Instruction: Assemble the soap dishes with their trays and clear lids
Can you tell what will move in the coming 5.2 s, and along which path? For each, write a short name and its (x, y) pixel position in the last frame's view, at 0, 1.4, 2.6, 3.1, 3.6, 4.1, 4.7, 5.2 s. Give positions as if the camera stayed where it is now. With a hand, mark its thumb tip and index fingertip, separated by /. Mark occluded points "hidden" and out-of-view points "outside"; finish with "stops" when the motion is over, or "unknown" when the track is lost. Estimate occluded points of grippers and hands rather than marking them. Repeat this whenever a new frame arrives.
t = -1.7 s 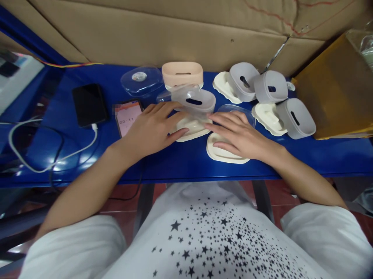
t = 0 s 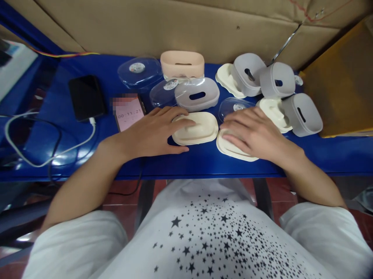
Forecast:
grey slotted soap dish: (197, 95) (198, 122) (196, 125) (198, 125) (199, 126) (199, 126) (198, 125) (176, 98)
cream oval tray: (195, 128) (200, 138) (197, 126) (197, 126) (199, 127) (199, 126) (197, 125) (181, 109)
clear lid with sticker: (167, 91) (167, 91) (197, 118) (199, 121) (200, 121) (200, 120) (199, 120) (174, 91)
left hand: (187, 146)/(195, 125) (195, 144)/(198, 107) (200, 134)/(195, 103) (196, 142)/(201, 108) (197, 143)/(200, 111) (199, 145)/(202, 113) (199, 140)/(202, 112) (184, 117)/(184, 88)
right hand: (225, 137)/(221, 131) (214, 133)/(201, 133) (215, 136)/(203, 110) (218, 133)/(202, 119) (217, 132)/(204, 120) (217, 132)/(203, 120) (216, 133)/(201, 116) (256, 101)/(245, 99)

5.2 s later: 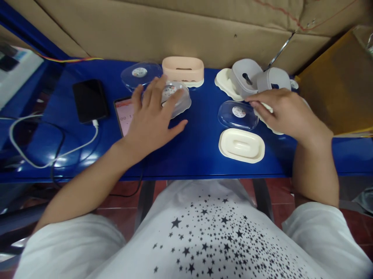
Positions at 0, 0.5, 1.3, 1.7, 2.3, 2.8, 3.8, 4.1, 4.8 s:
grey slotted soap dish: (177, 102) (167, 102) stops
grey slotted soap dish: (297, 121) (297, 124) (229, 123) (212, 134) (211, 133) (206, 134) (205, 134) (205, 133) (211, 104)
cream oval tray: (181, 112) (168, 102) stops
cream oval tray: (241, 146) (229, 145) (212, 143) (210, 151) (211, 135) (205, 134) (206, 134) (205, 133) (211, 104)
cream oval tray: (272, 120) (272, 120) (272, 120) (272, 120) (272, 120) (272, 120) (272, 120) (272, 120) (263, 117)
clear lid with sticker: (174, 95) (167, 95) stops
clear lid with sticker: (238, 115) (238, 115) (238, 115) (238, 115) (238, 115) (234, 110) (207, 129) (206, 128) (211, 99)
left hand: (185, 119)/(184, 92) (206, 153)/(214, 154) (204, 153)/(214, 115) (204, 153)/(214, 126) (204, 152)/(212, 127) (197, 152)/(205, 115) (206, 150)/(209, 103) (205, 150)/(210, 105) (200, 145)/(216, 140)
right hand: (253, 104)/(243, 101) (283, 110)/(279, 110) (232, 142)/(228, 137) (218, 150)/(209, 145) (216, 149)/(205, 147) (235, 126)/(232, 101) (218, 146)/(205, 122) (217, 147)/(205, 120) (254, 124)/(260, 123)

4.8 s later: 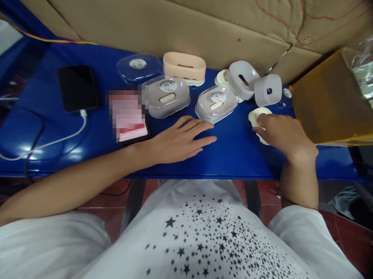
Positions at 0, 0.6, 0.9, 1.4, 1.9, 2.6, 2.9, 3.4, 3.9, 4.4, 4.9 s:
grey slotted soap dish: (268, 90) (265, 110) (258, 112) (215, 133) (214, 138) (210, 134) (211, 134) (210, 135) (211, 135) (216, 137) (208, 135)
cream oval tray: (259, 122) (238, 136) (227, 144) (210, 151) (213, 138) (209, 135) (209, 135) (209, 134) (210, 135) (216, 137) (207, 135)
clear lid with sticker: hidden (268, 89) (268, 89) (268, 89) (268, 89) (265, 106) (276, 96) (218, 123) (211, 131) (217, 133) (208, 130)
left hand: (198, 145)/(214, 142) (202, 159)/(218, 152) (203, 156)/(210, 153) (201, 148)/(219, 132) (201, 161)/(207, 139) (198, 148)/(200, 138) (198, 149)/(210, 123) (200, 151)/(214, 110) (202, 149)/(213, 124) (203, 150)/(217, 127) (195, 147)/(208, 124)
right hand: (250, 128)/(255, 128) (267, 119)/(261, 105) (264, 129)/(251, 118) (221, 152)/(209, 145) (238, 116)/(226, 111) (246, 112)/(257, 87) (275, 106)/(276, 89) (241, 110)/(235, 104) (223, 137)/(214, 118) (226, 152)/(219, 122) (231, 133)/(219, 112)

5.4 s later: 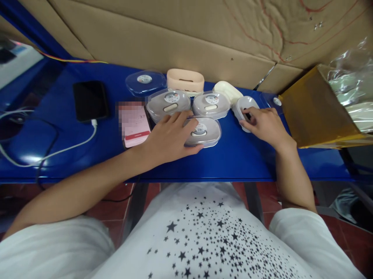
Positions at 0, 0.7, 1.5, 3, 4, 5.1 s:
grey slotted soap dish: (204, 134) (198, 125) stops
grey slotted soap dish: (247, 112) (242, 142) (240, 149) (226, 156) (220, 154) (221, 156)
cream oval tray: (200, 134) (198, 126) stops
cream oval tray: (228, 91) (235, 97) (240, 115) (224, 157) (219, 154) (221, 154)
clear lid with sticker: (203, 129) (198, 121) stops
clear lid with sticker: (274, 102) (274, 102) (274, 102) (274, 102) (249, 131) (224, 151)
left hand: (198, 143)/(195, 125) (202, 157)/(219, 158) (202, 159)/(217, 158) (206, 159)/(208, 160) (205, 166)/(211, 153) (204, 159)/(214, 151)
right hand: (240, 122)/(240, 116) (237, 114)/(235, 102) (236, 145)/(230, 133) (217, 149)/(210, 144) (246, 142)/(242, 117) (222, 171)/(209, 139)

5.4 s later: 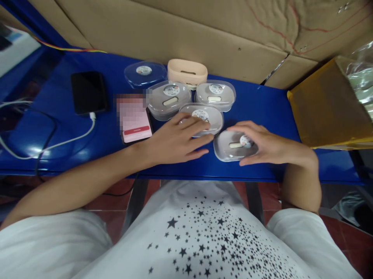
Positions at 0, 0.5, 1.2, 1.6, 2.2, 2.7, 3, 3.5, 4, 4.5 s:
grey slotted soap dish: (170, 102) (170, 102) (170, 102) (170, 102) (198, 114) (221, 129) (249, 117) (254, 113) stops
grey slotted soap dish: (215, 98) (215, 98) (215, 98) (230, 91) (241, 89) (245, 87) stops
grey slotted soap dish: (206, 122) (222, 125) (296, 114) (287, 114) stops
grey slotted soap dish: (235, 146) (277, 91) stops
peach slotted soap dish: (187, 72) (187, 72) (187, 72) (187, 72) (187, 72) (187, 72) (187, 72) (196, 88) (208, 112) (214, 116)
cream oval tray: (170, 102) (170, 102) (170, 102) (170, 102) (195, 114) (222, 129) (252, 116) (252, 113) stops
cream oval tray: (214, 99) (214, 99) (214, 99) (229, 91) (241, 89) (245, 88) stops
cream oval tray: (205, 123) (221, 135) (264, 121) (284, 114) stops
cream oval tray: (235, 146) (275, 92) stops
cream oval tray: (192, 87) (192, 87) (192, 87) (192, 87) (192, 87) (192, 87) (192, 87) (199, 101) (205, 127) (204, 135)
clear lid with sticker: (170, 95) (170, 95) (170, 95) (170, 95) (198, 108) (224, 123) (252, 111) (257, 109) stops
clear lid with sticker: (216, 92) (216, 92) (216, 92) (231, 85) (245, 84) stops
clear lid with sticker: (203, 116) (223, 117) (296, 109) (291, 109) stops
clear lid with sticker: (239, 143) (281, 86) stops
left hand: (204, 146)/(208, 138) (205, 140)/(213, 128) (203, 142)/(209, 135) (202, 137)/(207, 130) (191, 124)/(197, 107) (197, 126)/(209, 107) (180, 100)/(183, 78) (184, 96)/(188, 93) (196, 118)/(200, 107) (201, 132)/(208, 119)
right hand: (238, 163)/(226, 129) (229, 138)/(221, 114) (260, 112)/(253, 100) (234, 113)/(239, 95) (239, 104)/(244, 88) (225, 140)/(219, 126) (257, 123)/(246, 110) (216, 140)/(200, 133) (213, 134)/(205, 117) (212, 133)/(208, 120)

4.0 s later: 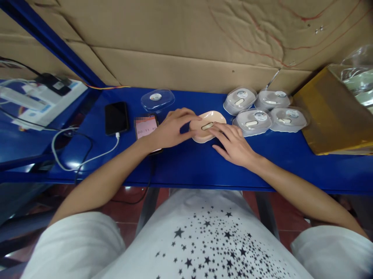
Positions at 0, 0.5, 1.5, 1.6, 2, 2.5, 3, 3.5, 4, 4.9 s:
peach slotted soap dish: (207, 126) (211, 130) (206, 110) (206, 110) (206, 110) (211, 126) (201, 134) (202, 138) (195, 141) (199, 137)
cream oval tray: (205, 139) (203, 146) (204, 143) (204, 143) (208, 145) (201, 140) (203, 136) (204, 139) (200, 142) (203, 138)
clear lid with sticker: (157, 99) (157, 99) (172, 103) (173, 104) (180, 111) (180, 111) (180, 111) (180, 111) (186, 112) (206, 134)
left hand: (198, 132)/(202, 121) (203, 144)/(208, 132) (174, 112)/(167, 98) unknown
right hand: (215, 145)/(206, 130) (213, 144)/(209, 132) (217, 156)/(208, 149) (217, 155)/(209, 149) (221, 141)/(212, 130) (224, 135)/(218, 131) (216, 149)/(206, 146) (215, 152)/(206, 144) (215, 155)/(207, 136) (218, 153)/(208, 136)

